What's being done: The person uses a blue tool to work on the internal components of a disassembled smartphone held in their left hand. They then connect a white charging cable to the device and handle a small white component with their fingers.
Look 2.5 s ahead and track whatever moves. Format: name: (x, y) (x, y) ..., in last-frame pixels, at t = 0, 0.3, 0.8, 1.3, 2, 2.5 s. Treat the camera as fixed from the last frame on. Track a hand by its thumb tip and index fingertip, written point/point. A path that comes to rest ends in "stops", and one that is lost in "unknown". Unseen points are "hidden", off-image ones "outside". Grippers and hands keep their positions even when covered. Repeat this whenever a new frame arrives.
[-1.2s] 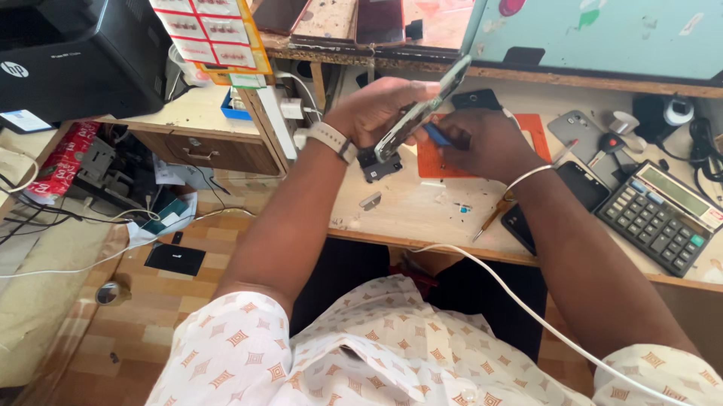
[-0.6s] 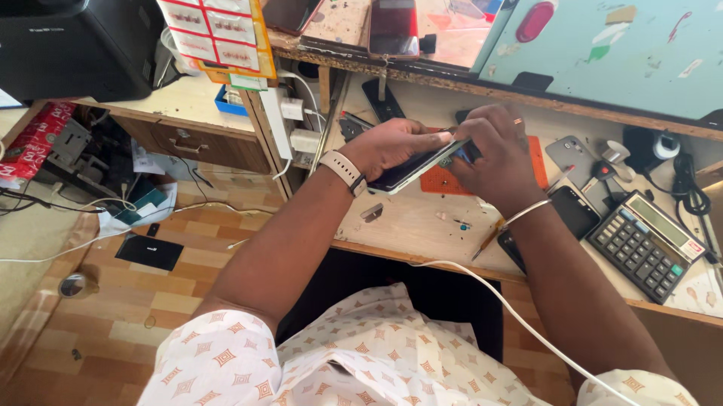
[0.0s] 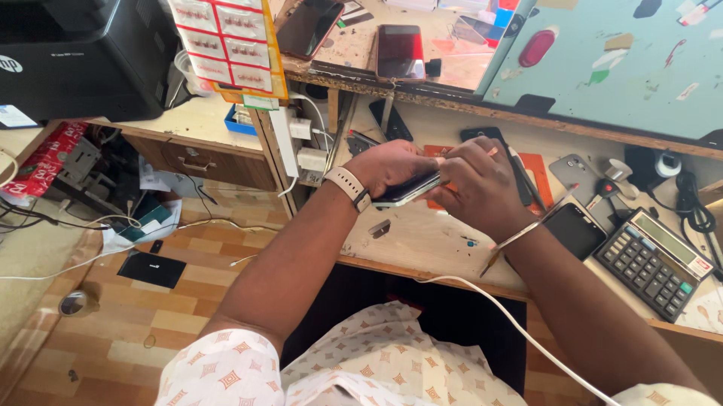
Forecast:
disassembled smartphone: (409, 188) (419, 172) (462, 138) (440, 157) (424, 157) (418, 166)
left hand: (445, 160)/(432, 184) (410, 108)/(445, 165) (405, 99)/(453, 152) (447, 155)/(435, 149) (410, 105)/(448, 135) (420, 110)/(448, 142)
right hand: (425, 197)/(447, 176) (439, 168)/(461, 148) (483, 108)/(487, 125) (464, 118)/(458, 135) (453, 124)/(464, 131) (449, 127)/(465, 128)

